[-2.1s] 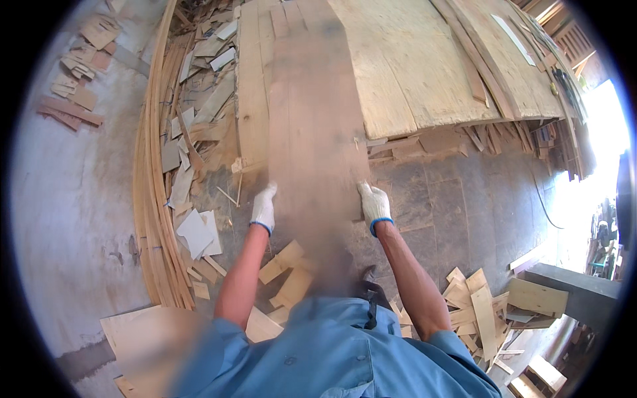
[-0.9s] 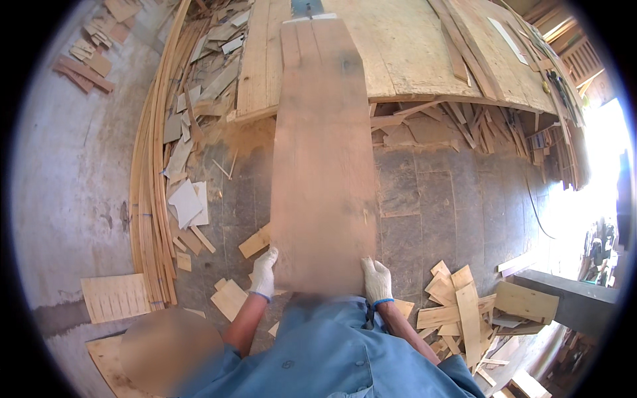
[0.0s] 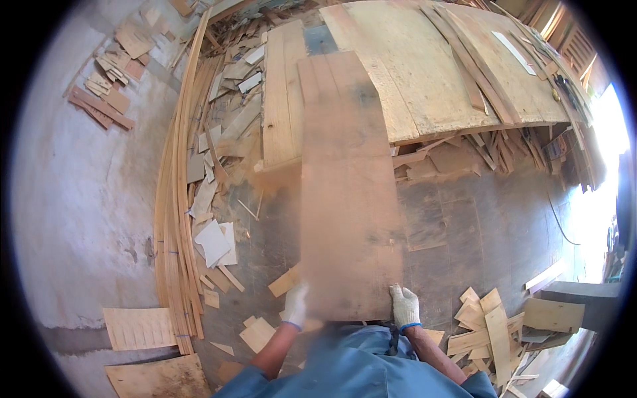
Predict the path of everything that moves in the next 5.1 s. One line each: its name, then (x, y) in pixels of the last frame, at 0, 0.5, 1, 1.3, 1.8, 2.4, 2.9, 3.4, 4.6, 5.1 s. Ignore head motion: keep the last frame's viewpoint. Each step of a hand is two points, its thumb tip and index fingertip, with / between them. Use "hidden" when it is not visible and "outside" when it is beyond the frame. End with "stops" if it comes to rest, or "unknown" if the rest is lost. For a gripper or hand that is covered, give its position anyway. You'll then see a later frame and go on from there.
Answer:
long reddish-brown plywood board with slits: (347, 181) (344, 172) (341, 162) (341, 152) (337, 140) (333, 127) (331, 119) (336, 126) (337, 192) (330, 185)
left hand: (306, 282)/(310, 282) (299, 271)/(304, 270) (296, 256)/(302, 257) (295, 247)/(300, 247) (292, 229)/(299, 232) (292, 213)/(298, 215) (291, 195)/(298, 199) (296, 197)/(303, 202) (297, 297)/(303, 296) (285, 286)/(293, 289)
right hand: (394, 287)/(391, 297) (386, 279)/(387, 287) (384, 263)/(384, 272) (384, 254)/(385, 264) (380, 235)/(382, 245) (373, 212)/(377, 223) (372, 198)/(375, 207) (378, 202)/(380, 211) (382, 303)/(383, 307) (372, 298)/(372, 300)

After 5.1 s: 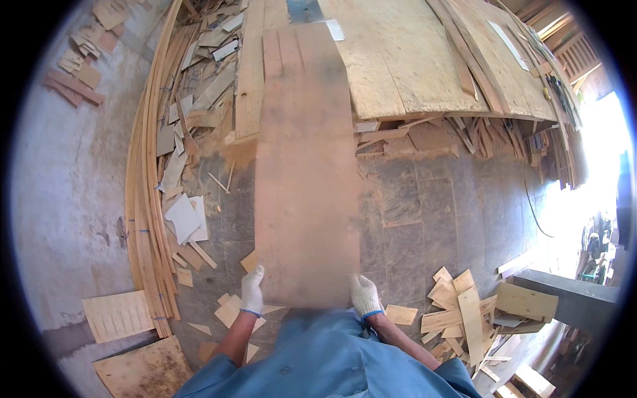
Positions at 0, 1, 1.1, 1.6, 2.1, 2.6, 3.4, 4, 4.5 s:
long reddish-brown plywood board with slits: (307, 159) (304, 152) (306, 157) (313, 160) (310, 146) (307, 139) (304, 148) (303, 132) (302, 128)
left hand: (259, 268)/(268, 271) (256, 258)/(262, 258) (259, 264)/(266, 265) (275, 269)/(283, 270) (270, 253)/(280, 255) (264, 245)/(270, 246) (257, 262)/(264, 262) (254, 234)/(260, 235) (252, 230)/(258, 232)
right hand: (350, 279)/(349, 282) (345, 272)/(346, 278) (348, 276)/(348, 281) (364, 274)/(363, 283) (361, 255)/(360, 266) (353, 253)/(353, 263) (348, 271)/(348, 281) (346, 243)/(345, 252) (342, 242)/(343, 251)

